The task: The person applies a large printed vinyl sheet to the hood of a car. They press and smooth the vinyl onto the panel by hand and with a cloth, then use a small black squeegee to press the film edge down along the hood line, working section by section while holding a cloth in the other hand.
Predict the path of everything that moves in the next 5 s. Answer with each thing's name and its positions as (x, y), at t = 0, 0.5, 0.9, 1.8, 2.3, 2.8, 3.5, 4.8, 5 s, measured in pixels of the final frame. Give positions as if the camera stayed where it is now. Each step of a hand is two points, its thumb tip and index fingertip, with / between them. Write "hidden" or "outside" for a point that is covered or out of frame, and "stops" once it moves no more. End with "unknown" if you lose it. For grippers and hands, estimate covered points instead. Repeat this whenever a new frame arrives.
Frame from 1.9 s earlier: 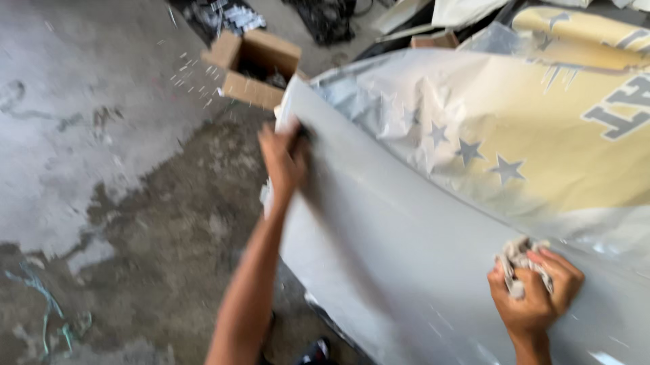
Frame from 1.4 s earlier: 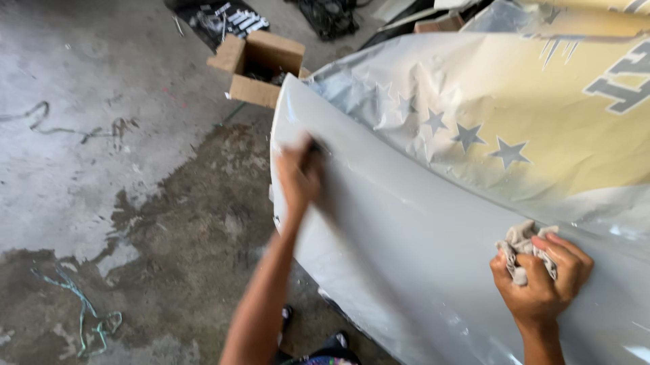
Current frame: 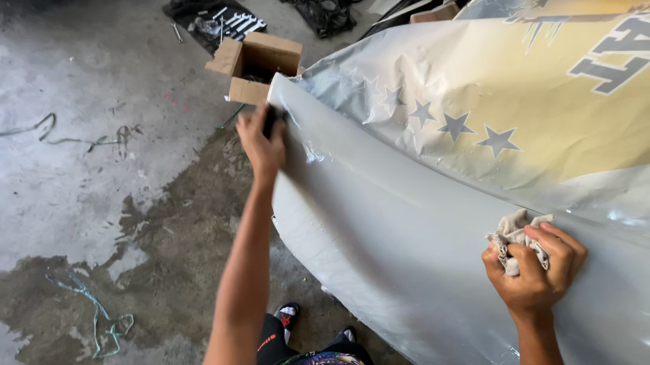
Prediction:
small black squeegee block: (271, 121) (273, 126) (268, 125) (382, 233) (395, 241) (406, 245) (309, 141) (349, 158) (344, 149)
left hand: (288, 136)/(279, 118) (291, 141)/(284, 123) (289, 144)/(287, 127) (352, 219)/(366, 206) (362, 221)/(375, 208) (373, 231)/(389, 216) (324, 163)/(317, 139) (339, 168)/(346, 151) (344, 167)/(353, 150)

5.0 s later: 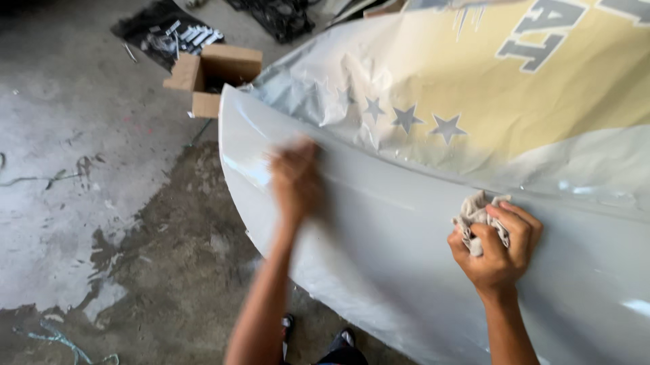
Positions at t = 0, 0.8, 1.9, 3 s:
small black squeegee block: (309, 152) (250, 143) (292, 146) (223, 142)
crumpled beige cloth: (480, 220) (483, 220) (373, 161) (525, 237)
left hand: (312, 170)/(318, 152) (273, 165)/(274, 156) (287, 155)/(280, 132) (230, 140)/(230, 140)
right hand: (464, 221)/(477, 231) (463, 220)/(478, 229) (363, 157)/(374, 156) (507, 234)/(522, 240)

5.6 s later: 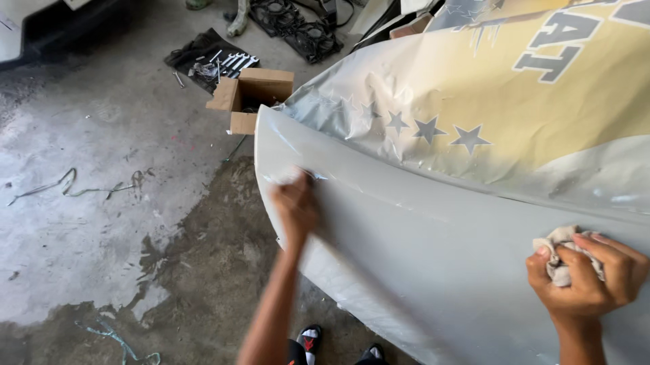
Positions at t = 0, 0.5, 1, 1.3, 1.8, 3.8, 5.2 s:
small black squeegee block: (306, 181) (341, 204) (363, 211) (321, 198) (324, 215) (290, 156) (309, 180)
left hand: (304, 188)/(298, 172) (323, 212)/(333, 193) (346, 206)/(356, 205) (319, 209)/(325, 201) (327, 232)/(342, 225) (300, 177)/(304, 164) (333, 193)/(340, 188)

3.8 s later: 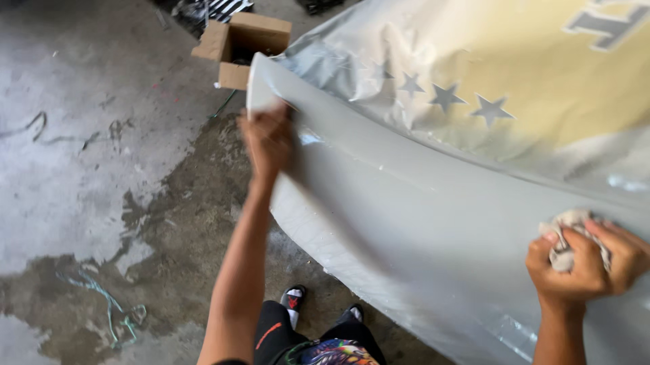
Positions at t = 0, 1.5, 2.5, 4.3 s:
small black squeegee block: (285, 113) (305, 141) (301, 154) (281, 125)
left hand: (295, 137)/(301, 122) (330, 157)/(338, 151) (326, 177)/(337, 180) (301, 146)/(308, 142)

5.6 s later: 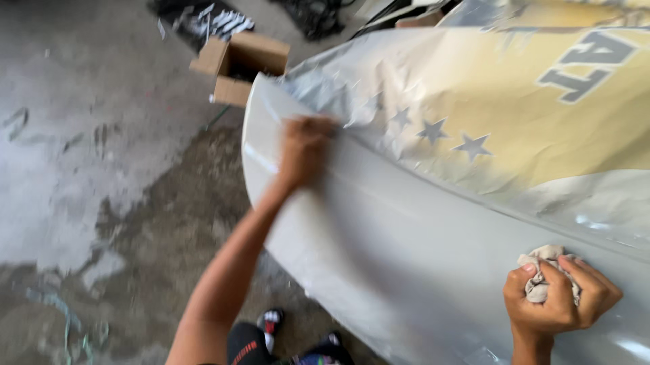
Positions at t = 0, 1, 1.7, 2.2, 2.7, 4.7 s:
small black squeegee block: (329, 129) (250, 103) (327, 194) (232, 181) (292, 172) (259, 121)
crumpled beige cloth: (546, 272) (542, 271) (554, 273) (561, 283) (563, 284) (553, 278)
left hand: (323, 142)/(334, 133) (264, 123)/(265, 108) (316, 191)/(323, 177) (235, 179)/(225, 162) (283, 169)/(286, 152) (266, 138)/(263, 121)
right hand: (534, 271)/(538, 270) (531, 268)/(536, 269) (543, 271)/(549, 274) (548, 287)/(556, 288) (553, 290)/(560, 287) (543, 279)/(548, 281)

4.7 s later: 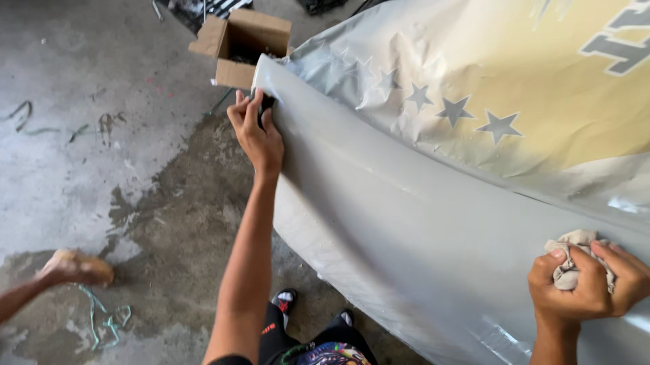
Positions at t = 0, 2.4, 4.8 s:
small black squeegee block: (264, 105) (307, 147) (321, 181)
crumpled beige cloth: (576, 258) (564, 254) (626, 310)
left hand: (272, 123)/(268, 106) (272, 156)/(302, 143) (321, 193)/(330, 182)
right hand: (565, 259)/(570, 261) (545, 245)/(556, 255) (596, 302)/(611, 302)

